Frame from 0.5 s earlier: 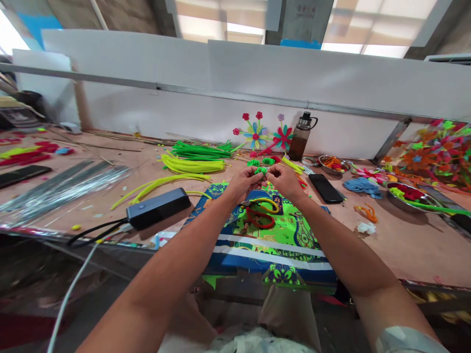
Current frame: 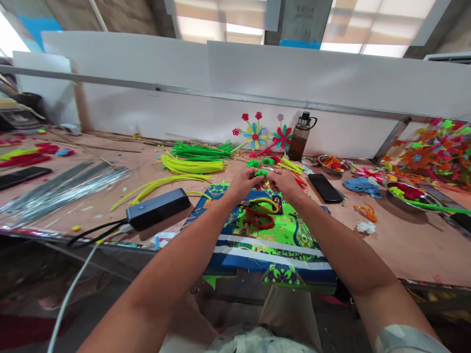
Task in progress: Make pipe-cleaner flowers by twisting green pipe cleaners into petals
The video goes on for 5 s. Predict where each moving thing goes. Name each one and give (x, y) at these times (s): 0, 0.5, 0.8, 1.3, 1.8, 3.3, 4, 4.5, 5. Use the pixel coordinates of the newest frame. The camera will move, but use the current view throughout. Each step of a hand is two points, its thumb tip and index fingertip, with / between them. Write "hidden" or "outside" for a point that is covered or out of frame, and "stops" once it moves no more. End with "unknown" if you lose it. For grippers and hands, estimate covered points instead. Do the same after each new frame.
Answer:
right hand: (267, 176)/(273, 181) (264, 178)/(261, 178) (264, 177)/(269, 181) (265, 179)/(262, 177) (265, 177)/(269, 182) (264, 175)/(267, 178) (263, 177)/(264, 179) (264, 175)/(266, 176) (261, 176)/(264, 175)

